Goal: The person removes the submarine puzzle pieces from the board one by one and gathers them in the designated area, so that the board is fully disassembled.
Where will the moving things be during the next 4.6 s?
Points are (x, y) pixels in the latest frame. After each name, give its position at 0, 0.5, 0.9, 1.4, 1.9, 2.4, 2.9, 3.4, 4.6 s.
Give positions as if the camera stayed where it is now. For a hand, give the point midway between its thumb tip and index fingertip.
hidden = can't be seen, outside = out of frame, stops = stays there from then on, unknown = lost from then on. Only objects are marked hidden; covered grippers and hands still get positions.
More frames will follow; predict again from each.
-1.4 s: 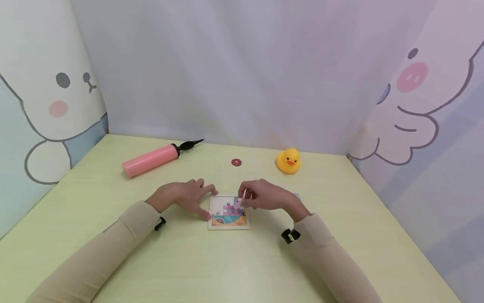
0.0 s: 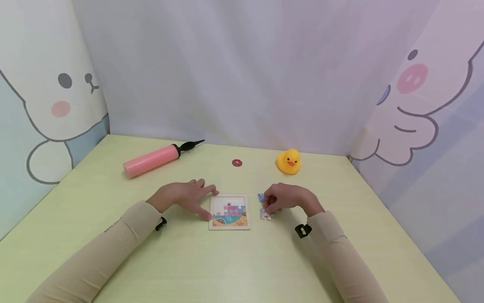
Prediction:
pink cross-shaped puzzle piece: (230, 210) (230, 210) (230, 210) (230, 210) (229, 210) (230, 210) (230, 210) (230, 207) (265, 205)
right hand: (268, 214) (267, 213) (254, 212) (237, 213) (229, 216) (230, 216) (230, 215) (232, 210) (265, 202)

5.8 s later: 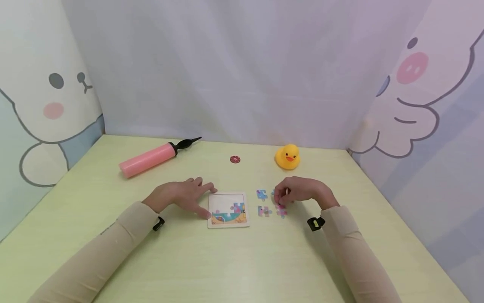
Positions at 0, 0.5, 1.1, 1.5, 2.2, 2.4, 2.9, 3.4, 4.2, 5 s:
purple and blue puzzle edge piece: (238, 207) (238, 207) (238, 207) (237, 207) (236, 206) (237, 206) (238, 206) (238, 207) (264, 203) (267, 206)
right hand: (281, 205) (264, 203) (240, 210) (237, 213) (237, 212) (237, 211) (238, 210) (238, 213) (261, 202) (268, 213)

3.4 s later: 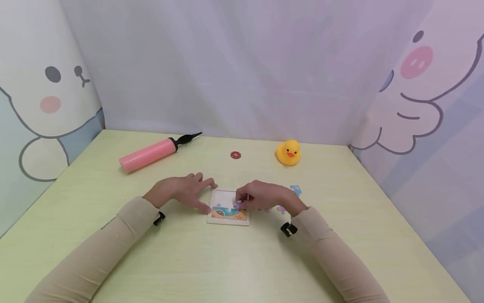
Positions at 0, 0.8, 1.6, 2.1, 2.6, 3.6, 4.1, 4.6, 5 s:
purple and blue puzzle edge piece: (239, 205) (266, 201) (268, 204) (284, 204) (298, 206) stops
right hand: (239, 210) (263, 199) (269, 210) (284, 203) (297, 205) (271, 204) (257, 208) (232, 212) (221, 215)

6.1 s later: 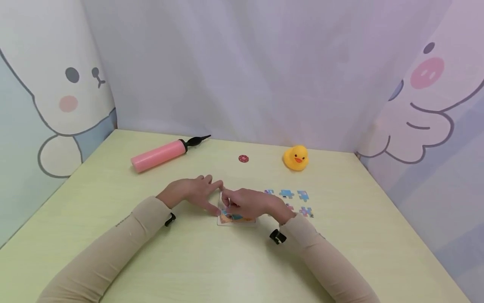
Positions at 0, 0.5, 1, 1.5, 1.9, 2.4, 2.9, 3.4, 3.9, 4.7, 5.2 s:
orange and teal shell puzzle corner piece: (226, 215) (251, 217) (272, 224) stops
teal puzzle edge piece: (237, 217) (237, 217) (237, 217) (237, 217) (237, 217) (237, 217) (238, 214) (239, 214) (242, 215) (283, 219) (294, 226)
right hand: (226, 212) (259, 211) (274, 219) (274, 221) (274, 221) (259, 217) (243, 220) (243, 219) (248, 214) (289, 219) (301, 222)

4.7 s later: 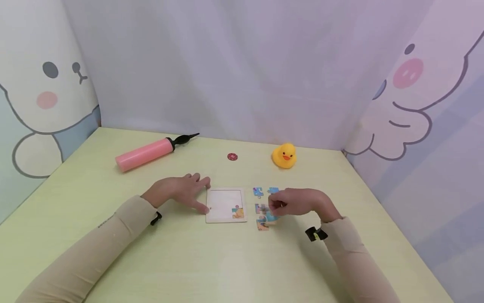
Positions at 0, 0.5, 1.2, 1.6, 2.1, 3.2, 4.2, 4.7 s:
teal puzzle edge piece: (270, 216) (281, 223) stops
orange starfish puzzle corner piece: (238, 212) (238, 212) (238, 212) (238, 212) (239, 212) (242, 211) (268, 208) (294, 220)
right hand: (277, 216) (288, 219) (286, 217) (269, 210) (242, 214) (244, 208) (270, 203) (296, 215)

